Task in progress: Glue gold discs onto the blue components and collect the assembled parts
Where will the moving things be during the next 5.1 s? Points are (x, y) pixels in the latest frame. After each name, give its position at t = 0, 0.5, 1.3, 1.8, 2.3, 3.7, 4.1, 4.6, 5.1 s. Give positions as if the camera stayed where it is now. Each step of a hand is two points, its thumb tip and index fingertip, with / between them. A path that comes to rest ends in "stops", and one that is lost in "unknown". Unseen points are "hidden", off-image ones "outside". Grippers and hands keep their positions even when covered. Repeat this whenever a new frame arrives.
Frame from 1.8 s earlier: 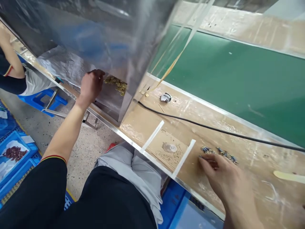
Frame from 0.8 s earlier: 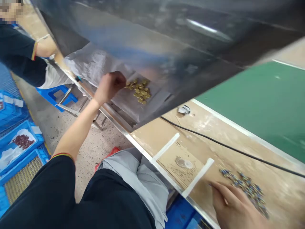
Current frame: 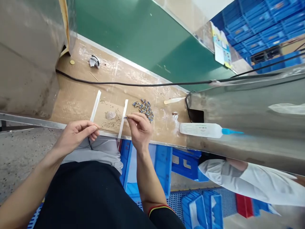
small gold disc: (97, 129) (93, 121) (94, 122) (94, 122) (96, 124) (103, 134) (100, 136) (103, 138) (106, 140)
small blue metal component: (126, 117) (114, 116) (114, 116) (114, 116) (117, 117) (104, 134) (102, 136) (104, 139) (109, 143)
left hand: (99, 126)/(100, 131) (97, 123)/(98, 117) (97, 124)/(98, 119) (97, 124)/(98, 118) (99, 126)/(100, 120) (104, 135)/(111, 128) (101, 138)/(110, 128) (101, 139)/(112, 135) (102, 142)/(114, 125)
right hand: (129, 117)/(126, 117) (120, 116)/(114, 116) (119, 117)/(113, 117) (121, 117)/(114, 116) (123, 119)/(116, 117) (111, 135)/(103, 134) (110, 140)/(100, 137) (109, 143)/(103, 142) (107, 138)/(108, 137)

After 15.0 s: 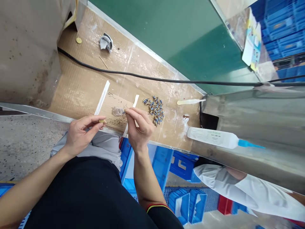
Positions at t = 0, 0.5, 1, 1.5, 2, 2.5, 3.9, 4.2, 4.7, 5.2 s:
small gold disc: (104, 122) (103, 121) (103, 122) (102, 122) (103, 120) (108, 128) (110, 132) (110, 133) (116, 137) (125, 140)
small blue metal component: (123, 111) (123, 112) (124, 111) (123, 111) (126, 113) (113, 128) (111, 133) (112, 133) (118, 140) (126, 142)
left hand: (103, 123)/(105, 118) (103, 123)/(105, 119) (102, 124)/(105, 119) (102, 124)/(105, 119) (104, 123)/(105, 117) (110, 131)/(112, 123) (109, 132)/(114, 125) (109, 133)/(116, 125) (111, 136)/(119, 132) (119, 138)/(128, 131)
right hand: (129, 113)/(123, 111) (128, 114)/(122, 110) (130, 114)/(124, 111) (129, 113)/(123, 112) (132, 116)/(125, 113) (118, 129)/(115, 127) (116, 137)/(113, 134) (116, 137)/(115, 136) (122, 134)/(121, 133) (128, 137)/(127, 138)

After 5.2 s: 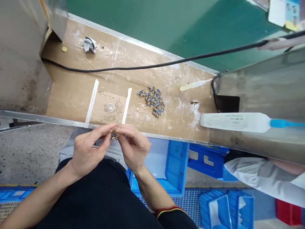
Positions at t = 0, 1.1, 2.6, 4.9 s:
small gold disc: (113, 134) (141, 143) hidden hidden
small blue metal component: (114, 136) (139, 143) hidden hidden
left hand: (109, 133)/(115, 125) (145, 149)/(142, 142) (128, 149)/(123, 138) unknown
right hand: (117, 131)/(113, 131) (145, 147)/(143, 145) (160, 129)/(161, 131) (149, 112)/(150, 113)

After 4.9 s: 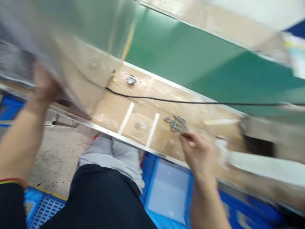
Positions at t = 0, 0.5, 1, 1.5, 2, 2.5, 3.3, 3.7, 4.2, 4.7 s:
small gold disc: hidden hidden (107, 133) (127, 129) (127, 129) (127, 129) (129, 132) (135, 137) (132, 135) (135, 135)
small blue metal component: hidden (165, 132) (153, 128) (147, 126) (146, 126) (148, 125) (150, 129) (140, 136) (148, 136) (146, 138)
right hand: (180, 137)/(180, 138) (168, 134)/(167, 133) (156, 130)/(155, 127) (152, 127)/(147, 126) (152, 128)/(146, 126) (153, 127)/(147, 126) (155, 131)/(151, 129) (144, 138)/(142, 135) (153, 137)/(151, 135) (150, 139)/(151, 137)

